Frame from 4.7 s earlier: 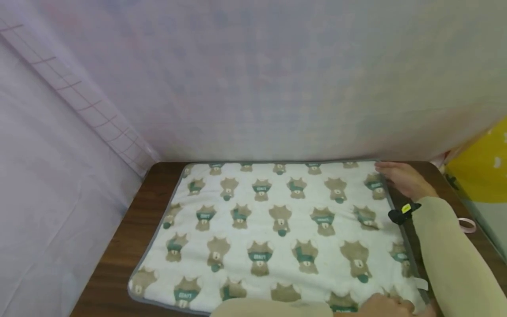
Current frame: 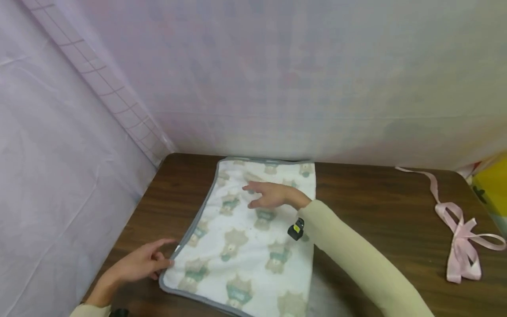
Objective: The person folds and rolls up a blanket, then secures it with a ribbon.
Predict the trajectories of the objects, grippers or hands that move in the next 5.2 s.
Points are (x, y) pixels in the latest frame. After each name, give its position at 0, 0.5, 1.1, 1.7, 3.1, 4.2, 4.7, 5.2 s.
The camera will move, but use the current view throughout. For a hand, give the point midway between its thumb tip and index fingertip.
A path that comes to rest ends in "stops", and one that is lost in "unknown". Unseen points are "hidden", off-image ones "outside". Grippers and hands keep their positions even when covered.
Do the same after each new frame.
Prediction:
white bear-print blanket: (250, 229) (250, 229) (254, 230) (276, 231) (304, 231) stops
left hand: (185, 248) (215, 229) (243, 235) (265, 239) (264, 175) (261, 162) (260, 158) (260, 156)
right hand: (253, 195) (276, 221) (283, 234) (307, 238) (274, 263) (341, 175) (349, 166) (360, 162)

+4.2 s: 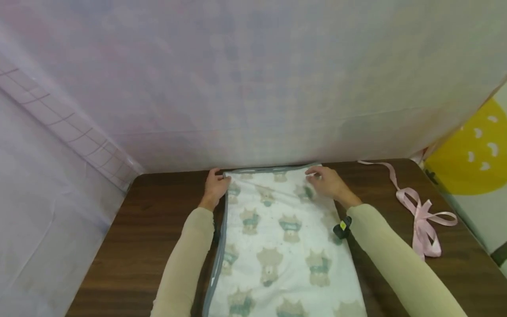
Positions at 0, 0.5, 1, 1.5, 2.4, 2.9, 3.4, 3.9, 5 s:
left hand: (233, 171) (231, 167) (231, 165) (244, 176) (263, 231) (268, 245) (272, 300) (268, 310) outside
right hand: (312, 175) (318, 165) (327, 161) (310, 186) (322, 277) (321, 289) (314, 304) (319, 304) outside

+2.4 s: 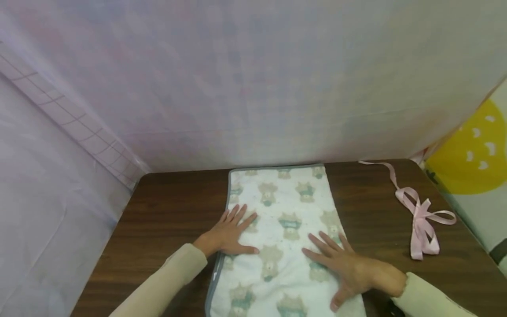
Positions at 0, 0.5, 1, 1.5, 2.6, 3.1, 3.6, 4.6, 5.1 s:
left hand: (264, 229) (268, 242) (272, 294) (268, 304) (271, 314) (282, 312) (294, 301) (302, 297) (286, 300)
right hand: (321, 273) (319, 284) (313, 298) (317, 298) (309, 314) (307, 306) (314, 299) (299, 303) (295, 300)

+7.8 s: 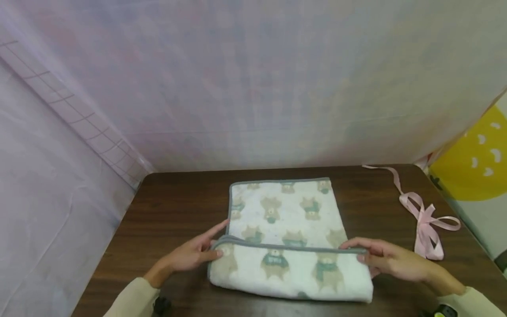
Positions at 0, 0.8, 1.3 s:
white bear-print blanket: (288, 242) (288, 229) hidden
left hand: (235, 233) (230, 197) unknown
right hand: (355, 251) (349, 200) unknown

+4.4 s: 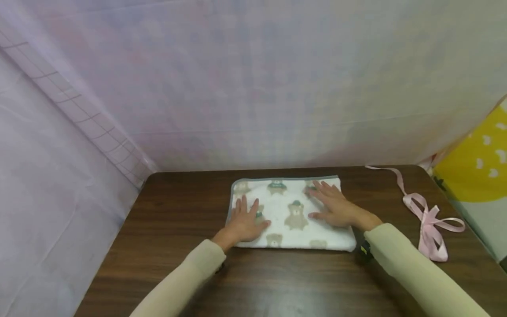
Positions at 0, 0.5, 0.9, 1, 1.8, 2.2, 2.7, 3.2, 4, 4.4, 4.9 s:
white bear-print blanket: (288, 212) (289, 214) (290, 218) (290, 219) (288, 226) (288, 226) (288, 226) (291, 225) stops
left hand: (270, 208) (277, 213) (276, 206) (276, 206) (284, 216) (295, 222) unknown
right hand: (315, 200) (316, 208) (316, 218) (315, 220) (305, 213) (296, 208) (297, 211) (304, 214) (306, 225) (304, 222) (305, 219)

